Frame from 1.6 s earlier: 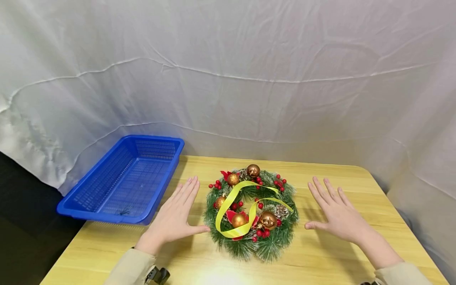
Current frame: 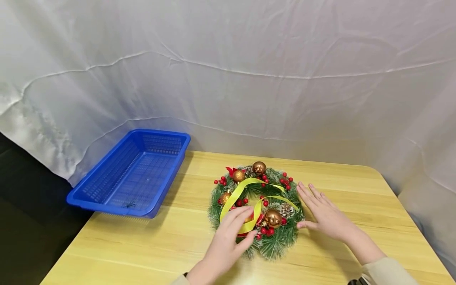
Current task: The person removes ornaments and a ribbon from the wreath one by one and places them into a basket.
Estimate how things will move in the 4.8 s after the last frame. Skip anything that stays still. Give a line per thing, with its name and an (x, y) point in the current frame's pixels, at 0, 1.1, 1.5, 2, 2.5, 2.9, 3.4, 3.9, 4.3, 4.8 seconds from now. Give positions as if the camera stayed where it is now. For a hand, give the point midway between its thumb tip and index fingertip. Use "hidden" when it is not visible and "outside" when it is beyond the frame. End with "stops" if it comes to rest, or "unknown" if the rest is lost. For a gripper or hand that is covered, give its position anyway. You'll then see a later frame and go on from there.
shiny bronze ball ornament: (274, 218) (277, 219) (278, 220) (280, 221) (281, 220) (238, 200) (191, 188) (175, 189) (160, 187) (143, 185)
left hand: (256, 219) (281, 218) (281, 219) (284, 220) (283, 218) (240, 200) (194, 188) (177, 189) (161, 186) (144, 185)

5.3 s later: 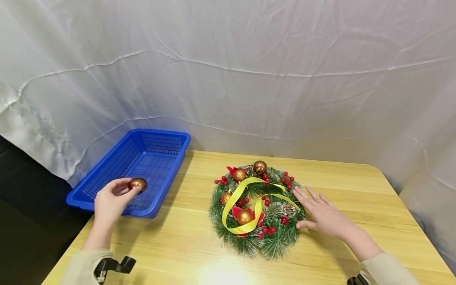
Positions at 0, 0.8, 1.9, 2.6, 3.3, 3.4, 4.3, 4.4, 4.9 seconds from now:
shiny bronze ball ornament: (138, 185) (146, 184) (140, 205) stops
left hand: (137, 183) (148, 182) (148, 188) (163, 172) (217, 189) (224, 193) (248, 216) stops

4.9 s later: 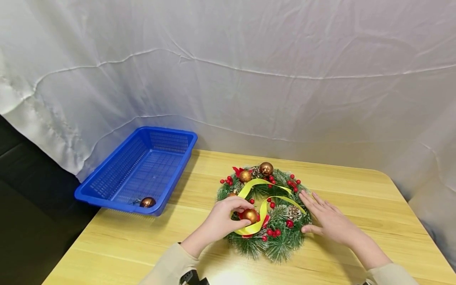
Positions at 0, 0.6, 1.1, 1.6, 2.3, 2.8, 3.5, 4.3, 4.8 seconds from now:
matte copper ball ornament: (250, 216) (250, 212) (248, 205) (239, 197) (219, 187) (202, 183) (177, 180) (155, 179) (148, 179)
left hand: (253, 215) (253, 210) (249, 203) (240, 195) (219, 185) (201, 181) (177, 177) (152, 175) (146, 176)

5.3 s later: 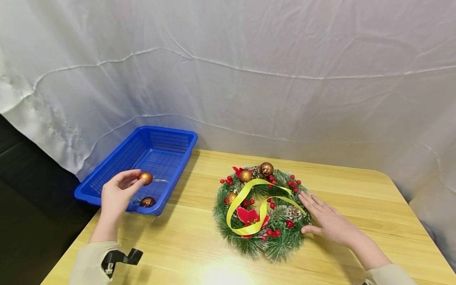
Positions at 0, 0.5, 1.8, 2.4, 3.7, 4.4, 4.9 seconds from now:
matte copper ball ornament: (145, 179) (151, 184) (164, 189) stops
left hand: (144, 176) (151, 179) (154, 172) (188, 169) (231, 198) (227, 194) (222, 194)

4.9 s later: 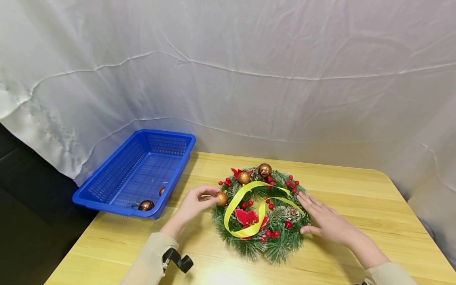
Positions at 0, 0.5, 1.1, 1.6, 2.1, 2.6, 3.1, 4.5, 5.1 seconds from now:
glittery gold ball ornament: (222, 199) (221, 203) (213, 195) (200, 188) (169, 176) (147, 176) (151, 177) (165, 181) (165, 181)
left hand: (221, 195) (223, 200) (214, 193) (201, 185) (169, 174) (148, 175) (152, 175) (162, 171) (197, 152)

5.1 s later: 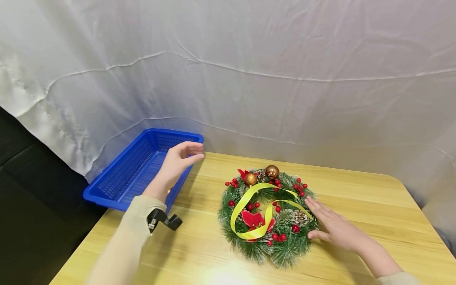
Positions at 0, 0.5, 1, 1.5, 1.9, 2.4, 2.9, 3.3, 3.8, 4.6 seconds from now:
glittery gold ball ornament: (251, 180) (251, 180) (251, 180) (251, 179) (251, 176) (242, 164) (218, 151) (193, 151) (169, 158) (150, 168)
left hand: (204, 152) (241, 164) (252, 174) (253, 177) (252, 174) (243, 162) (219, 150) (193, 150) (169, 156) (149, 165)

